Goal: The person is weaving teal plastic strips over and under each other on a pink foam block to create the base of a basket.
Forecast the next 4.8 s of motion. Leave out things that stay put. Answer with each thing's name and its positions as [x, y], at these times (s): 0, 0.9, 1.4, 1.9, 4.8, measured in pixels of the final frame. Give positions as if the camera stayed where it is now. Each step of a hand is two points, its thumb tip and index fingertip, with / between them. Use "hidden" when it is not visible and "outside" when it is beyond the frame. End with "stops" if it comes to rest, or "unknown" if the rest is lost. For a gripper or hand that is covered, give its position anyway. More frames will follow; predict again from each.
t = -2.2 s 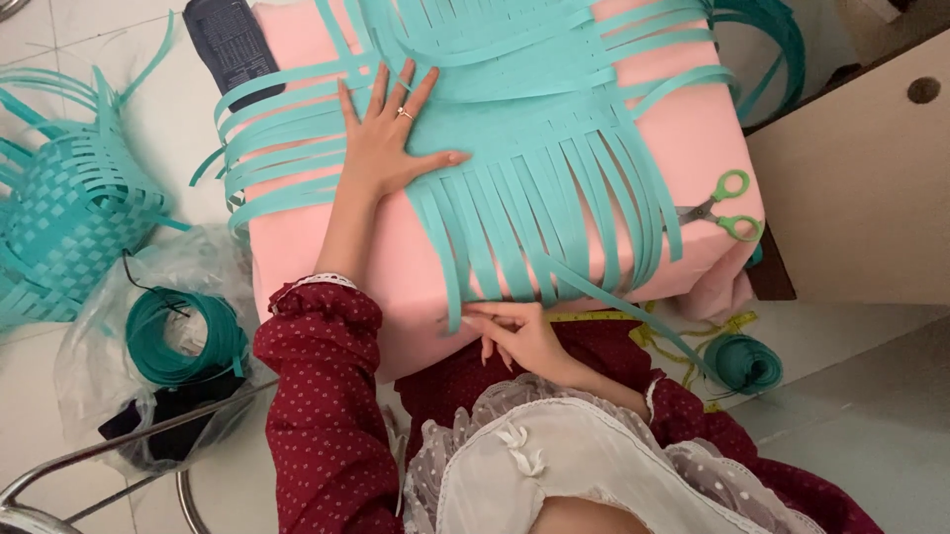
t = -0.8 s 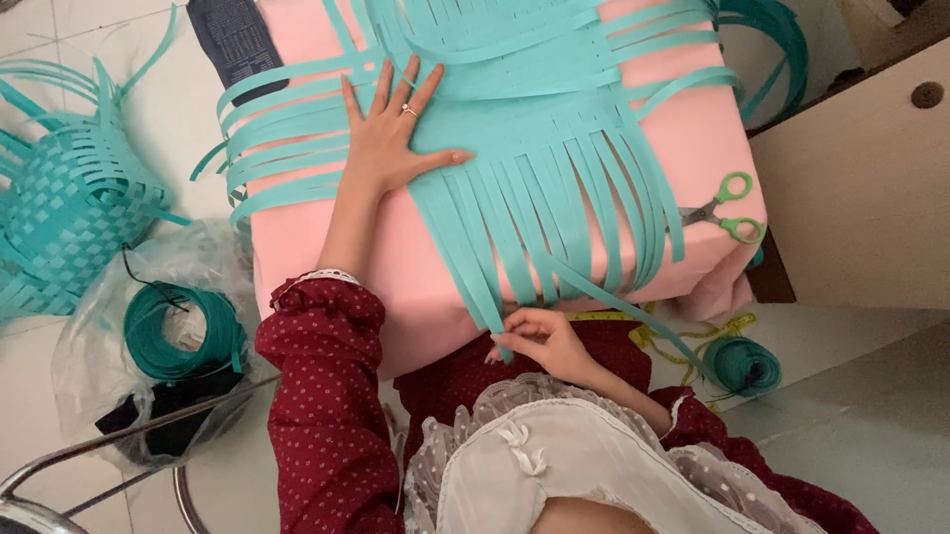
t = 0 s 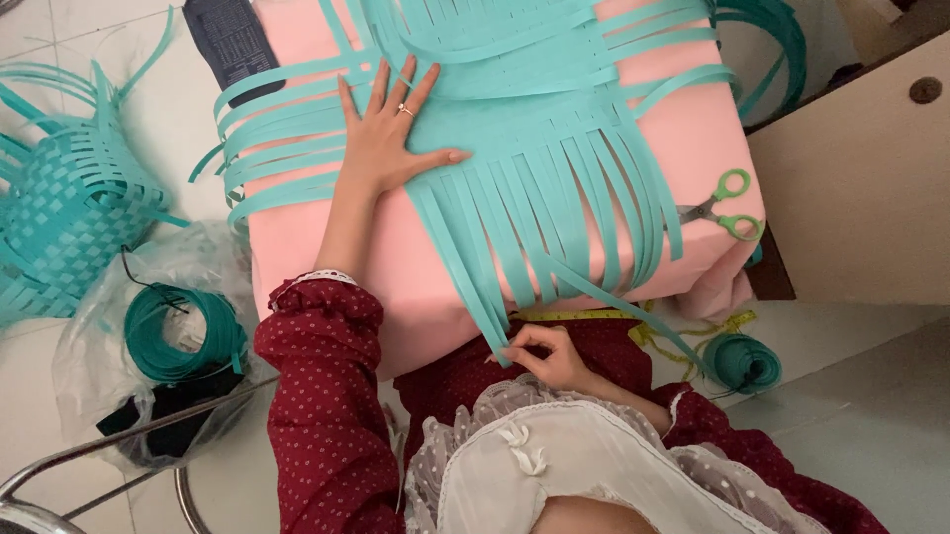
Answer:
left hand: [464, 158]/[435, 67] [466, 158]/[437, 67] [467, 159]/[437, 66] [359, 29]/outside unknown
right hand: [503, 351]/[509, 359] [507, 361]/[514, 365] [510, 369]/[516, 368] [508, 375]/[508, 367] [509, 356]/[500, 343]

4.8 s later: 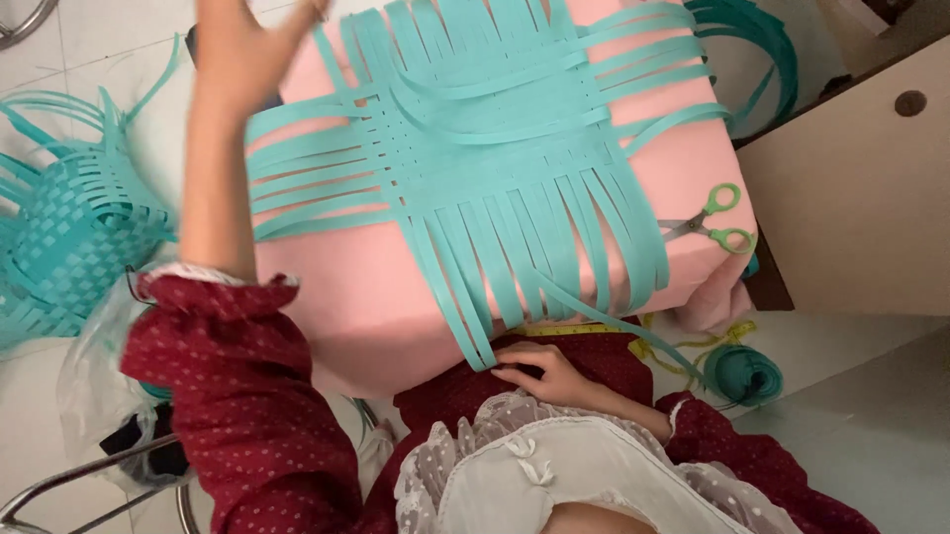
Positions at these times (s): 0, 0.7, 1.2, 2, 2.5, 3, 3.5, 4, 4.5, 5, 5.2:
right hand: [498, 375]/[489, 362] [486, 371]/[490, 379] [459, 267]/[447, 255] [349, 50]/[366, 47] [347, 23]/[374, 39] unknown

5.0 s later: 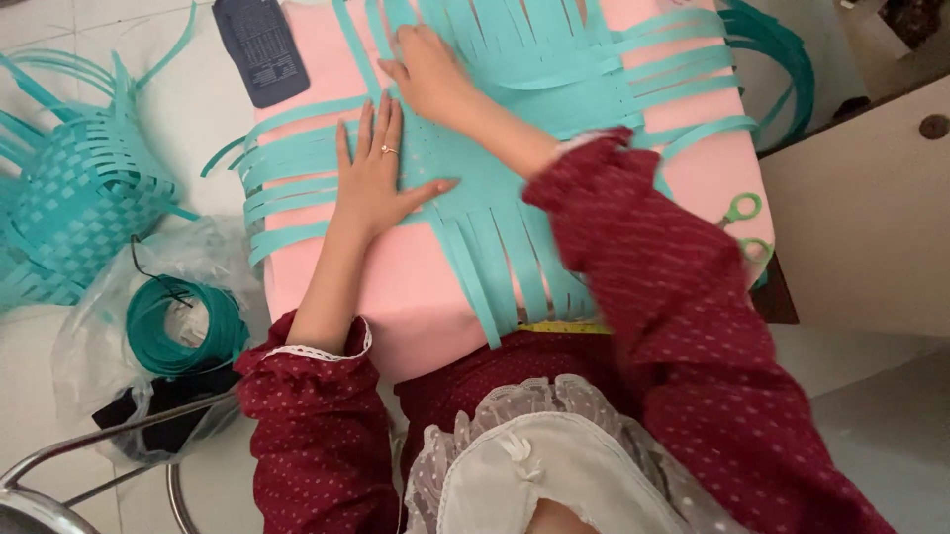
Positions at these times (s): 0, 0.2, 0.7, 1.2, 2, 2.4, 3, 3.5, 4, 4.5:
right hand: [385, 62]/[397, 52] [375, 49]/[393, 51] [378, 2]/[369, 10] [327, 62]/[322, 28] [493, 355]/[498, 345] [502, 347]/[500, 349] [509, 357]/[501, 347] [498, 351]/[499, 341] [508, 358]/[508, 336] [446, 248]/[462, 249]

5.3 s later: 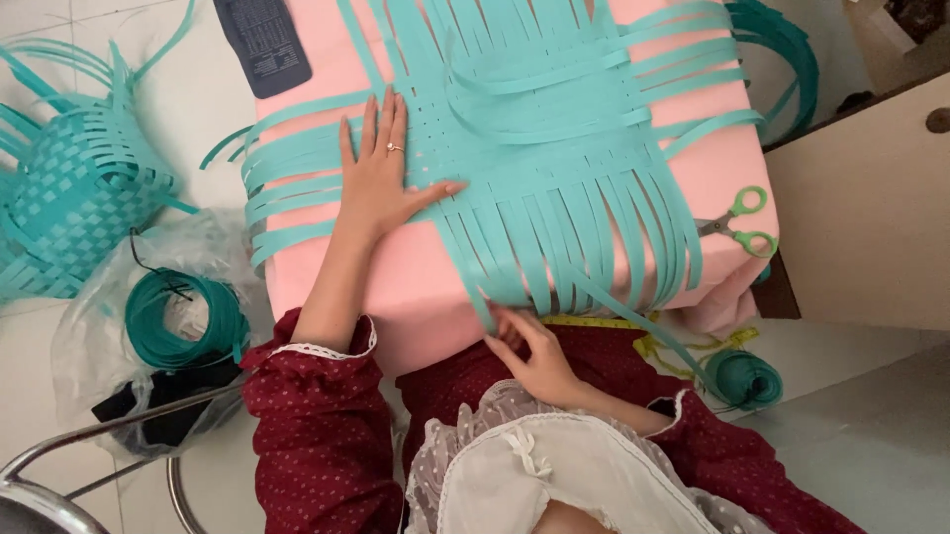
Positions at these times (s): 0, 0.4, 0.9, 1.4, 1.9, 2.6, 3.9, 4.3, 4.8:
left hand: [462, 187]/[399, 98] [462, 188]/[399, 97] [461, 188]/[399, 98] [460, 187]/[400, 98] [460, 189]/[400, 99] [461, 190]/[400, 100] [396, 151]/[367, 99] stops
right hand: [490, 342]/[488, 321] [483, 349]/[481, 359] [520, 341]/[513, 331] [494, 344]/[485, 332] [495, 351]/[492, 355] [490, 371]/[489, 349] [439, 230]/[366, 94] [426, 233]/[368, 94] [426, 240]/[363, 101]

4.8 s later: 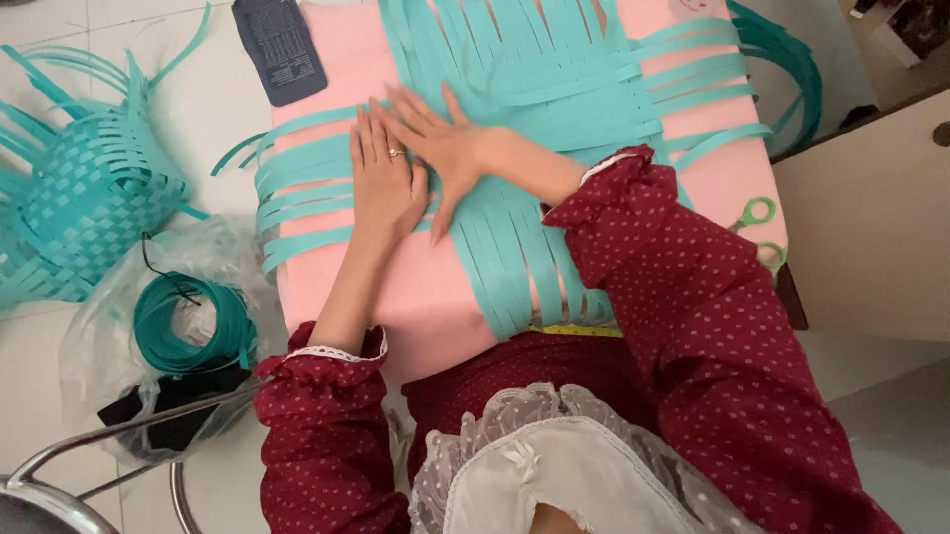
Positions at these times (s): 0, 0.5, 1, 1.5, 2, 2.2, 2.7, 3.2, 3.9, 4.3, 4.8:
left hand: [417, 158]/[389, 110] [424, 168]/[391, 113] [443, 153]/[392, 113] [437, 148]/[383, 97] [440, 145]/[384, 95] [439, 145]/[382, 95] [440, 146]/[386, 94] [424, 146]/[380, 102] [456, 240]/[410, 108] [244, 201]/[247, 205] [212, 270]/[268, 235]
right hand: [441, 245]/[382, 109] [462, 243]/[412, 116] [721, 277]/[723, 280] [636, 305]/[623, 300] [629, 311]/[610, 302] [624, 306]/[604, 284] [666, 358]/[687, 330] [710, 168]/[705, 120] [684, 135]/[673, 95] [700, 57]/[696, 33] [832, 150]/[849, 206]

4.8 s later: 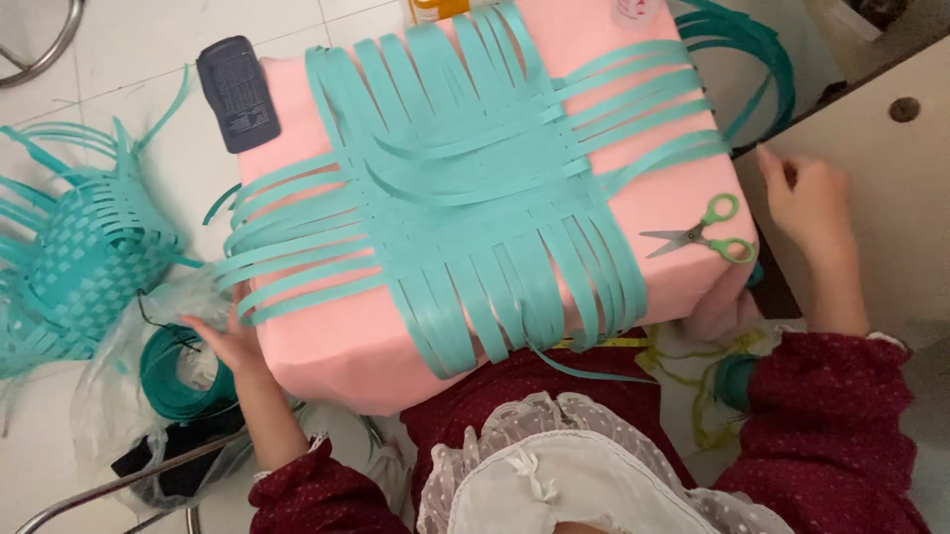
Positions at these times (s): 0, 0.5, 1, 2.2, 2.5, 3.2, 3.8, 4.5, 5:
woven teal strip basket base: [469, 178] [469, 178] [469, 178] [469, 178] [475, 174] [541, 171] stops
left hand: [183, 325]/[239, 284] [181, 316]/[220, 284] [250, 282]/[279, 266] [326, 217]/[280, 170] [370, 214]/[335, 161] [226, 368]/[217, 357] [375, 283]/[351, 238] [191, 234]/[219, 149] [44, 285]/[73, 158]
right hand: [760, 149]/[785, 202] [759, 104]/[672, 139] [775, 51]/[720, 28] [460, 158]/[452, 100] [395, 178]/[384, 121] [464, 183]/[453, 119] [458, 184]/[447, 120] stops

